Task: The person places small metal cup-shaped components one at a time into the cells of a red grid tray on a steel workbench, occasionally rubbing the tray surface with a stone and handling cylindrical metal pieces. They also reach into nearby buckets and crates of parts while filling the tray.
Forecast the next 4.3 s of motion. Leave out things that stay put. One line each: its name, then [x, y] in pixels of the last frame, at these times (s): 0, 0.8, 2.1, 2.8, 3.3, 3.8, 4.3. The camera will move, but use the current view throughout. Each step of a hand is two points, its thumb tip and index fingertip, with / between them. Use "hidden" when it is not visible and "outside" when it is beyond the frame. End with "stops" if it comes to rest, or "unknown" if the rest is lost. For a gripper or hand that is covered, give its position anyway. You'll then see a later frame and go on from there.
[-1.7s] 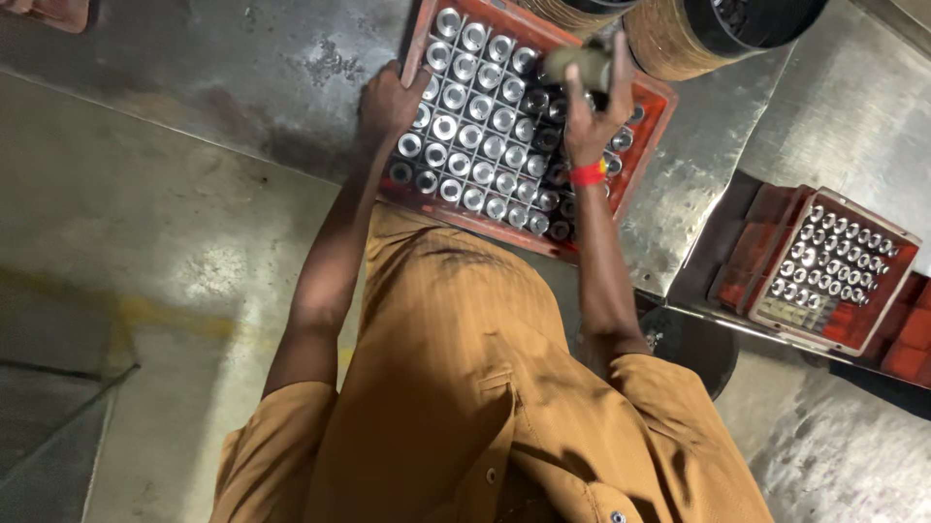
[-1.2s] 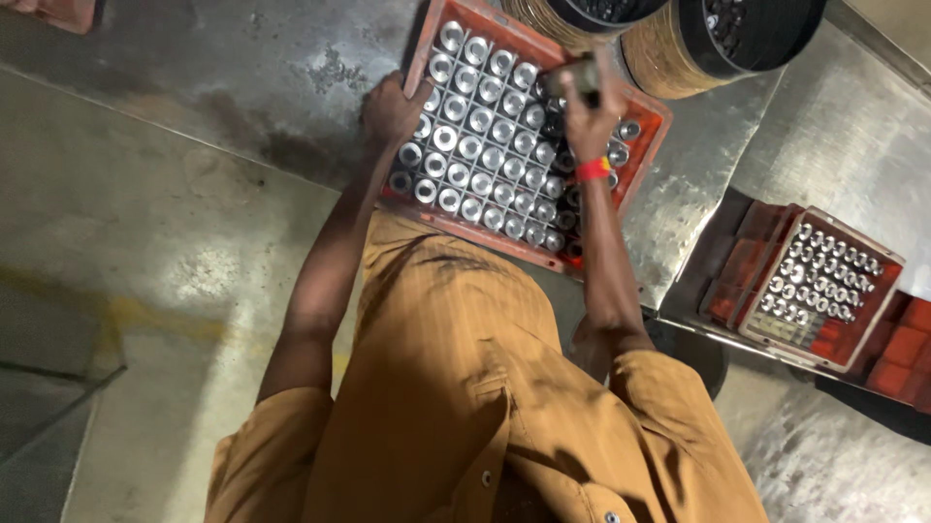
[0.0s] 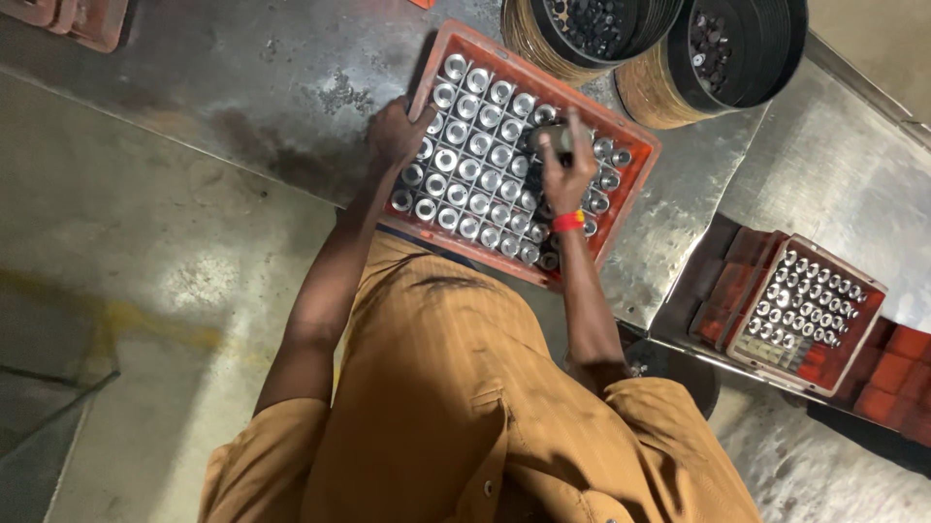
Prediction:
pale olive cylindrical stone: [557, 141] [516, 92] [502, 157] [456, 193] [456, 214] [482, 209] [444, 179]
left hand: [442, 103]/[414, 104] [447, 120]/[419, 113] [433, 100]/[421, 112] [437, 97]/[422, 101] [439, 98]/[426, 97] [431, 92]/[417, 87] [406, 151]/[396, 141]
right hand: [551, 122]/[587, 92] [496, 88]/[531, 65] [491, 165]/[518, 142] [449, 200]/[461, 190] [445, 228]/[459, 208] [473, 221]/[496, 212] [432, 190]/[444, 169]

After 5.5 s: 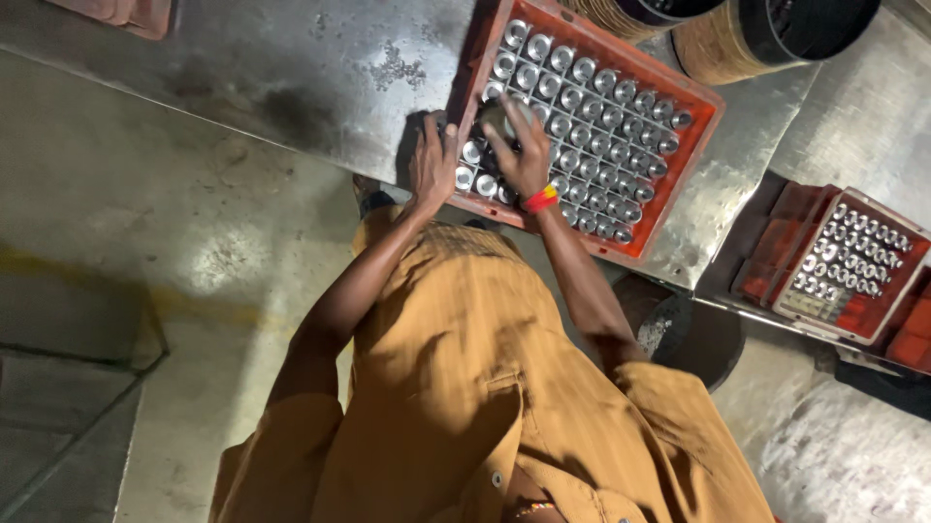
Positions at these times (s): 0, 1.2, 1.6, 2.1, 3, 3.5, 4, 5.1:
pale olive cylindrical stone: [500, 118] [534, 55] [573, 9] [573, 36] [560, 221] [633, 186] [600, 125] [717, 11]
left hand: [454, 124]/[442, 112] [453, 123]/[442, 111] [451, 124]/[441, 110] [454, 123]/[443, 110] [441, 135]/[421, 111] [436, 130]/[410, 105] [405, 116]/[388, 106] [395, 123]/[379, 121]
right hand: [501, 119]/[520, 87] [530, 38]/[555, 3] [557, 1]/outside [563, 26]/outside [554, 229]/[575, 210] [623, 191]/[664, 180] [588, 130]/[617, 96] [705, 5]/outside

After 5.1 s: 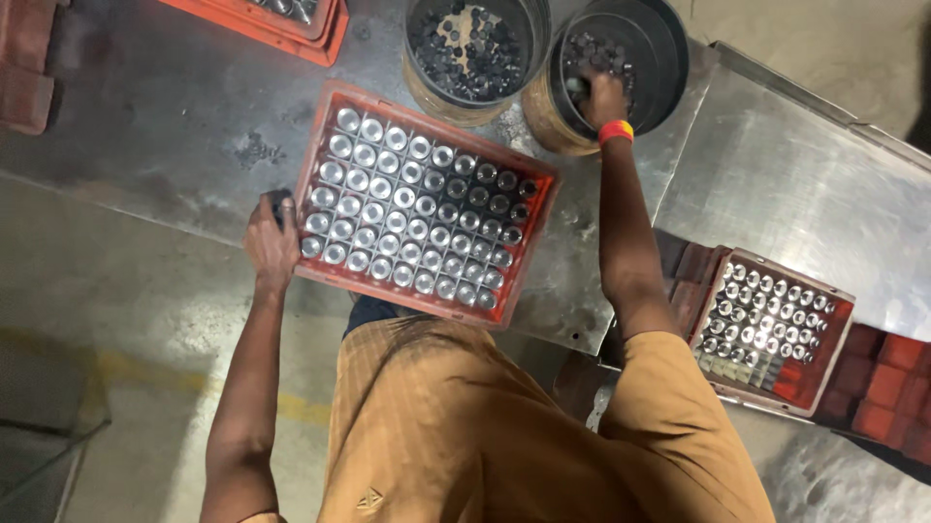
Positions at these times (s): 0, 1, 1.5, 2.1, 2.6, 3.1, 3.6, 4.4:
pale olive cylindrical stone: [585, 90] [481, 54] [472, 67] stops
shiny steel cylinder: [371, 129] [371, 129] [371, 129] [372, 131] [423, 150] [373, 130] stops
shiny steel cylinder: [419, 147] [419, 147] [419, 147] [419, 147] [419, 147] [419, 147] [426, 148] [441, 168]
left hand: [288, 199]/[279, 197] [329, 213]/[311, 198] [341, 218]/[313, 193] [380, 119]/[363, 78] [363, 111]/[360, 97] [365, 155]/[372, 132] [414, 147]/[409, 116] [420, 150]/[421, 131]
right hand: [576, 86]/[564, 55] [472, 66]/[494, 31] [466, 106]/[470, 94] [366, 120]/[383, 103] [447, 113]/[450, 109] [397, 155]/[401, 136] [433, 148]/[444, 135] [435, 153]/[453, 140]

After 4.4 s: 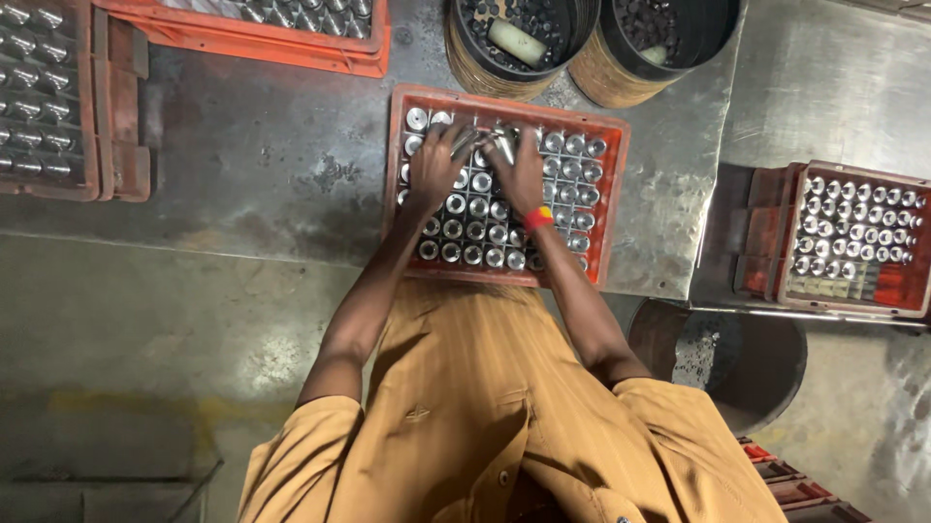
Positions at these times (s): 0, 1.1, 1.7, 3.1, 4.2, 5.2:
shiny steel cylinder: [502, 147] [487, 130] stops
shiny steel cylinder: [529, 137] [501, 142] [509, 134] stops
shiny steel cylinder: [553, 141] [546, 146] hidden [533, 136] stops
shiny steel cylinder: hidden [589, 144] [568, 143] [640, 173] [599, 146] [599, 146]
left hand: [471, 137]/[466, 119] [510, 135]/[504, 113] [552, 134]/[541, 117] [434, 165]/[434, 154] [434, 141]/[412, 106] [419, 180]/[419, 156]
right hand: [488, 135]/[502, 120] [530, 132]/[540, 123] [553, 133]/[563, 114] [672, 146]/[646, 148] [428, 144]/[437, 124] [452, 174]/[452, 158]

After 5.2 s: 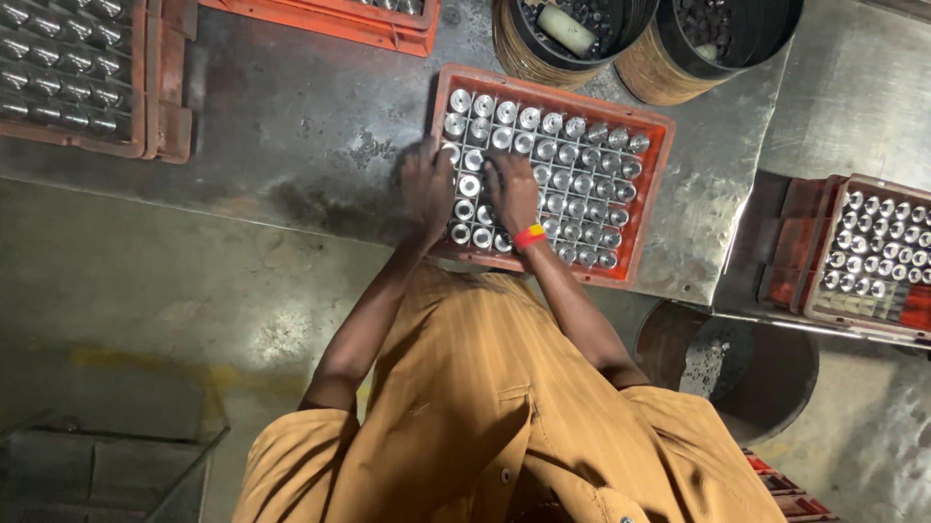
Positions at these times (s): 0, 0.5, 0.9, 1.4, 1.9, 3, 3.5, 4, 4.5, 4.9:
shiny steel cylinder: [474, 160] [485, 160] [493, 169] [475, 161] stops
shiny steel cylinder: hidden hidden hidden [468, 185] [507, 199] [471, 186] stops
shiny steel cylinder: hidden hidden hidden [466, 211] [466, 211] [513, 203] [468, 211] stops
shiny steel cylinder: hidden hidden hidden [461, 236] [461, 236] [461, 236] [461, 236] [462, 236] [464, 233] [505, 231]
left hand: [450, 166]/[452, 141] [455, 154]/[443, 136] [460, 175]/[455, 150] [444, 188]/[437, 159] [445, 177]/[440, 165] [434, 200]/[426, 171] [438, 251]/[450, 221] [461, 219]/[461, 200] [458, 230]/[459, 212] [448, 228]/[446, 216]
right hand: [484, 162]/[486, 145] [494, 155]/[498, 143] [484, 172]/[502, 153] [467, 194]/[469, 182] [499, 195]/[502, 185] [515, 195]/[515, 183] [481, 235]/[479, 222] [462, 247]/[465, 229] [472, 243]/[470, 230] [497, 222]/[500, 215]

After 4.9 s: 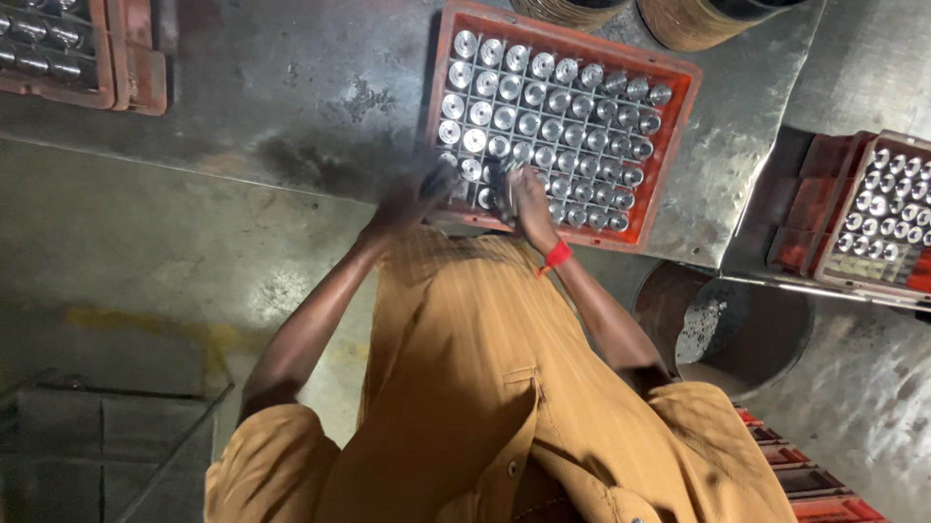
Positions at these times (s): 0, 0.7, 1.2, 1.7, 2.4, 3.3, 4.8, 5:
shiny steel cylinder: [509, 189] [462, 195] [462, 195] [462, 195] [462, 195] hidden hidden hidden
shiny steel cylinder: [534, 94] [532, 93] [584, 105] [525, 94] stops
shiny steel cylinder: hidden hidden [521, 123] [521, 123] [577, 121] [519, 121] stops
shiny steel cylinder: hidden hidden hidden hidden hidden hidden [541, 181] [515, 184]
left hand: [449, 185]/[446, 172] [514, 99]/[501, 63] [500, 68]/[495, 56] [482, 114]/[493, 92] [469, 93]/[467, 86] [494, 145]/[485, 127] [479, 168]/[476, 152] [475, 198]/[482, 171]
right hand: [500, 179]/[504, 171] [526, 95]/[538, 83] [602, 88]/[591, 78] [532, 125]/[535, 107] [610, 114]/[589, 104] [510, 156]/[517, 150] [554, 174]/[540, 159] [509, 200]/[513, 171]

